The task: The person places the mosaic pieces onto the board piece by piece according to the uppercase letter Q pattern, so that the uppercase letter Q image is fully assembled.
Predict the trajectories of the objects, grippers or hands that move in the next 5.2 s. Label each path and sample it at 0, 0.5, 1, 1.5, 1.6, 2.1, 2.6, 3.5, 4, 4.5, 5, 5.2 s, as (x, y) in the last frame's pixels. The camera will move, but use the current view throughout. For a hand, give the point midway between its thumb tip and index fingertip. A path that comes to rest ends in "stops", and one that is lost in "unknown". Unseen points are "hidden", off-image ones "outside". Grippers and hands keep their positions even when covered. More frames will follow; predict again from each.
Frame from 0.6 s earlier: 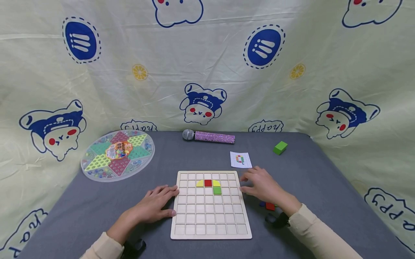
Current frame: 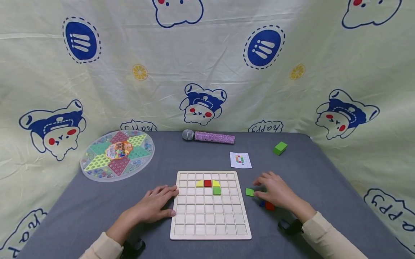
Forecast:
light green square tile: (250, 192) (250, 192) (250, 192) (250, 192) (250, 192) (250, 191) (248, 190) (228, 194) (218, 198) stops
right hand: (260, 189) (260, 192) (259, 192) (260, 192) (260, 192) (260, 192) (259, 190) (239, 194) (229, 196) stops

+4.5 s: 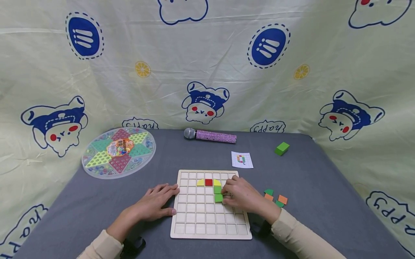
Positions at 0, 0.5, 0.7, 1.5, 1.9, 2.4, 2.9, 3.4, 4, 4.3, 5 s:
right hand: (229, 197) (229, 197) (229, 197) (239, 193) (260, 190) (281, 195) (290, 200) stops

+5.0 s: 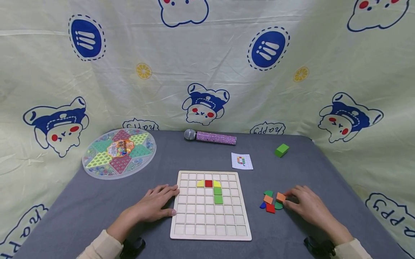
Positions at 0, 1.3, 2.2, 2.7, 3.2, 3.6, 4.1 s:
orange square tile: (281, 197) (220, 188) (202, 189) stops
right hand: (289, 200) (229, 188) (212, 188) (211, 189) (210, 190) (210, 190) (218, 188)

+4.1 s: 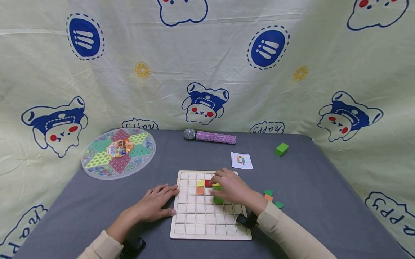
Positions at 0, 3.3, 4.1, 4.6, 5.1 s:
orange square tile: (268, 198) (267, 198) (267, 197) (265, 195) (244, 192)
right hand: (218, 188) (276, 198) (276, 197) (274, 196) (253, 193)

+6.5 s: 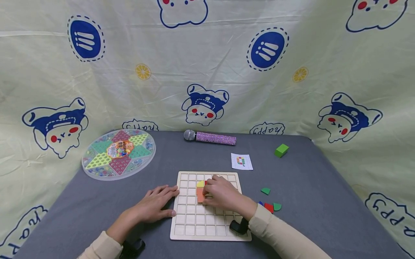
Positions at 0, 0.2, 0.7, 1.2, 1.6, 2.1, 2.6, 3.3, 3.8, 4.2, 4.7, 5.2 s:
right hand: (212, 198) (211, 198) (211, 198) (210, 198) (217, 197) (243, 192) (265, 193) (275, 195) (271, 193) stops

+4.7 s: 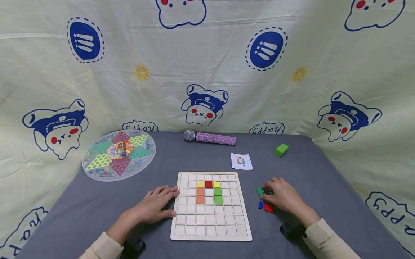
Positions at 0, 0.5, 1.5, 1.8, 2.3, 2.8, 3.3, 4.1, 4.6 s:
dark green quarter-circle tile: (260, 191) (260, 190) (242, 193) (231, 196) (215, 199) (203, 208) stops
right hand: (268, 192) (269, 191) (251, 194) (241, 196) (225, 200) (214, 206) (212, 208) (212, 207) (219, 203)

